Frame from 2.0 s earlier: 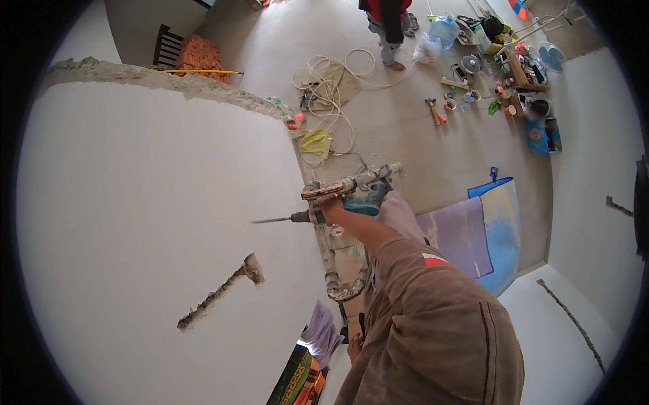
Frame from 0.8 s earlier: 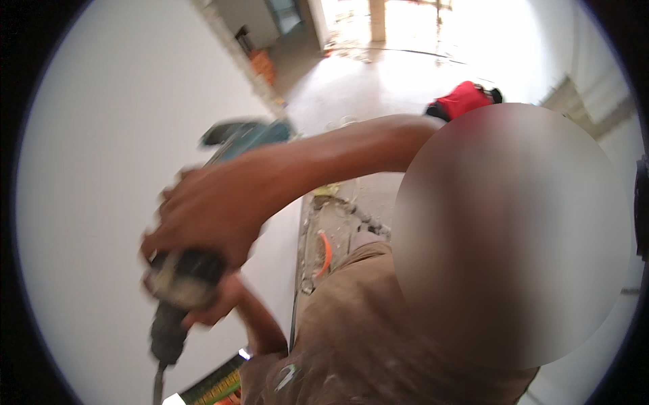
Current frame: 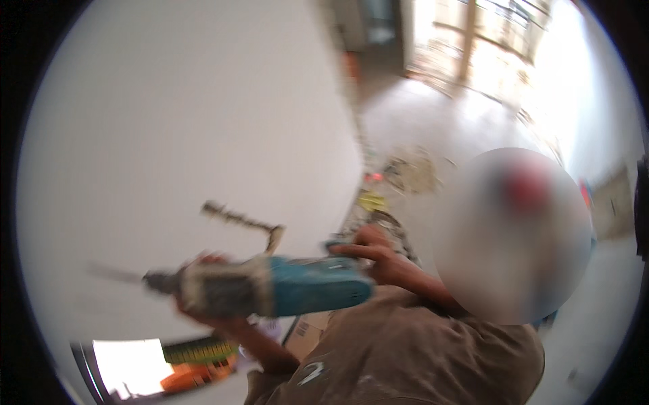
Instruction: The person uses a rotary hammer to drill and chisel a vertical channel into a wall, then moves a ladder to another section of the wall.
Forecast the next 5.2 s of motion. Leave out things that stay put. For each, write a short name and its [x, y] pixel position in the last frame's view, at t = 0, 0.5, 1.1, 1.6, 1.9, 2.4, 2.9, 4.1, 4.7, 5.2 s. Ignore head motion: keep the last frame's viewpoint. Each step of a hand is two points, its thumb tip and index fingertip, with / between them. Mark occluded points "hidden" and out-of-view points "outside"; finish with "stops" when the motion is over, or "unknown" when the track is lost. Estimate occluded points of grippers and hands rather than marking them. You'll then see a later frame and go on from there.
teal and black rotary hammer: [259, 288] [304, 267] [292, 253] [298, 260] [297, 256] [272, 240] [284, 240] [299, 226] [307, 222] [282, 213]
left hand: [175, 295]/[190, 263] [246, 271]/[262, 254] [249, 240]/[263, 230] [248, 249]/[267, 234] [244, 245]/[262, 232] [230, 231]/[251, 217] [241, 227]/[262, 217] [250, 218]/[270, 205] [246, 216]/[268, 204] [237, 213]/[257, 199]
right hand: [352, 272]/[337, 251] [375, 292]/[359, 249] [362, 300]/[350, 248] [362, 285]/[354, 265] [355, 257]/[352, 268] [344, 287]/[321, 228] [354, 290]/[335, 233] [376, 268]/[351, 212] [398, 266]/[376, 219] [369, 244]/[331, 191]

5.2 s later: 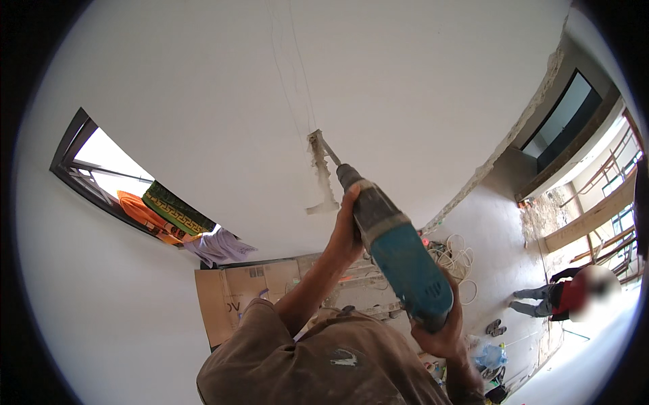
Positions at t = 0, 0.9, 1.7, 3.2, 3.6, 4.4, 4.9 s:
teal and black rotary hammer: [388, 231] [363, 237] [375, 241] [362, 243] [347, 239] [364, 237] [379, 216]
left hand: [352, 185]/[373, 190] [326, 181]/[354, 188] [343, 187]/[368, 195] [320, 185]/[357, 194] [304, 184]/[350, 191] [336, 184]/[363, 194] [344, 166]/[370, 175]
right hand: [418, 321]/[441, 263] [379, 346]/[413, 287] [391, 329]/[427, 284] [383, 348]/[414, 294] [365, 350]/[394, 290] [372, 338]/[413, 291] [403, 311]/[432, 251]

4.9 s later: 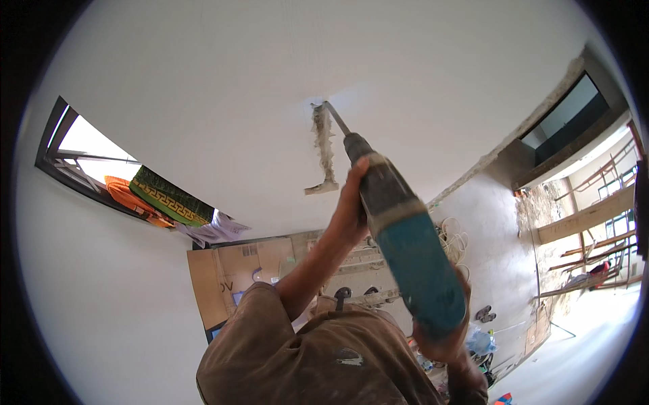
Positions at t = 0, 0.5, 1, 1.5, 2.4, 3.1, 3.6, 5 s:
teal and black rotary hammer: [399, 218] [409, 247] [401, 232] [403, 162] [449, 259] [423, 300] [417, 276] [416, 274]
left hand: [360, 158]/[385, 167] [373, 186]/[391, 189] [358, 168]/[382, 176] [338, 110]/[372, 116] [409, 221]/[426, 196] [422, 277]/[413, 270] [335, 271]/[319, 259] [318, 283]/[310, 280]
right hand: [417, 318]/[454, 260] [429, 344]/[458, 288] [423, 339]/[446, 290] [451, 276]/[473, 194] [475, 305]/[492, 274] [430, 312]/[420, 293] [417, 279]/[422, 271] [414, 279]/[422, 271]

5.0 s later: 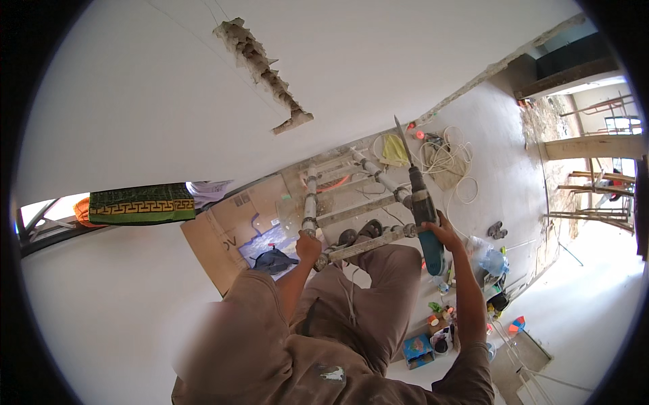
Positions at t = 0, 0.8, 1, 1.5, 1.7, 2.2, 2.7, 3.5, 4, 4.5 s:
teal and black rotary hammer: [425, 215] [414, 219] [411, 218] [409, 218] [417, 229] [418, 277] [415, 318] [374, 313] [376, 283] [386, 335]
left hand: [313, 236]/[303, 234] [313, 234]/[301, 223] [328, 199]/[315, 186] [311, 222]/[310, 207] [338, 226]/[335, 217] [393, 250]/[392, 239] [319, 218]/[397, 209] [235, 173]/[364, 193] [243, 124]/[357, 155] [231, 167]/[367, 209]
right hand: [424, 224]/[432, 209] [410, 229]/[425, 211] [406, 230]/[426, 212] [402, 225]/[422, 210] [411, 240]/[427, 223] [443, 300]/[435, 247] outside/[498, 348] outside/[454, 351] outside/[480, 343] outside/[469, 368]

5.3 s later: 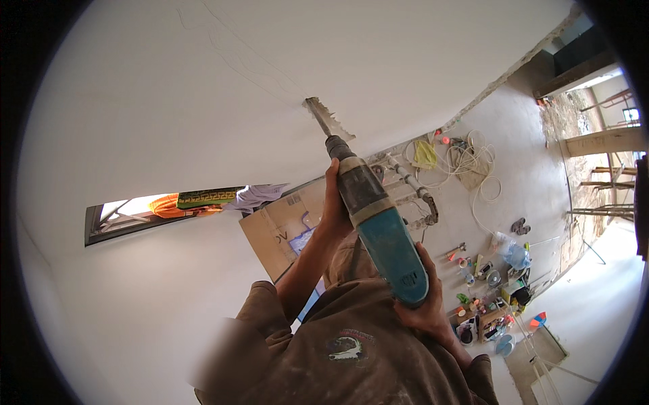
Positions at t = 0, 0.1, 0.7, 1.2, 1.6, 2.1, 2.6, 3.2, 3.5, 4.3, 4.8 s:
teal and black rotary hammer: [372, 211] [379, 220] [370, 236] [348, 216] [384, 239] [381, 228] [376, 204] [374, 238] [372, 235] [377, 240] [370, 230]
left hand: [333, 160]/[369, 167] [338, 167]/[374, 175] [328, 180]/[366, 189] [311, 167]/[351, 176] [342, 183]/[380, 194] [338, 170]/[378, 181] [333, 150]/[367, 158] [330, 180]/[365, 186] [331, 174]/[371, 186] [326, 183]/[363, 191] [322, 172]/[360, 181]
right hand: [397, 304]/[420, 245] [401, 312]/[425, 255] [389, 321]/[416, 269] [370, 311]/[394, 252] [404, 323]/[428, 272] [401, 316]/[426, 264] [409, 301]/[428, 239] [395, 322]/[422, 270] [399, 322]/[421, 268] [408, 330]/[428, 274] [400, 324]/[423, 265]

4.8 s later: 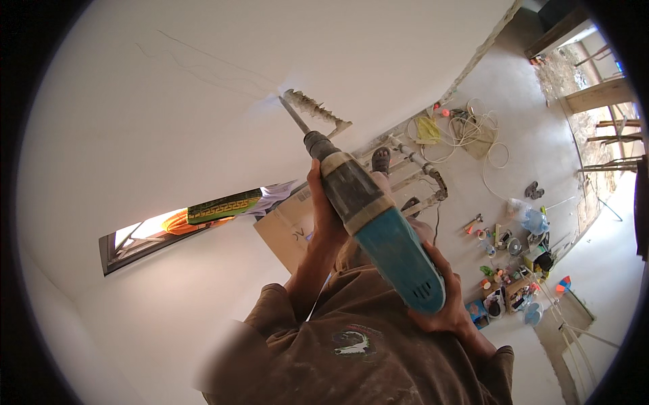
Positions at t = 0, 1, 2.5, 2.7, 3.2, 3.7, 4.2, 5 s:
teal and black rotary hammer: [368, 213] [372, 223] [364, 231] [352, 234] [351, 210] [389, 226] [363, 199] [386, 228]
left hand: [311, 162]/[352, 164] [314, 165]/[359, 167] [301, 176]/[352, 177] [294, 174]/[343, 174] [294, 159]/[341, 159] [325, 165]/[370, 168] [312, 148]/[351, 147] [322, 167]/[366, 164]
right hand: [414, 306]/[428, 241] [411, 314]/[434, 255] [395, 332]/[422, 269] [385, 334]/[415, 270] [397, 310]/[412, 244] [415, 316]/[449, 260] [397, 296]/[424, 235] [410, 314]/[443, 263]

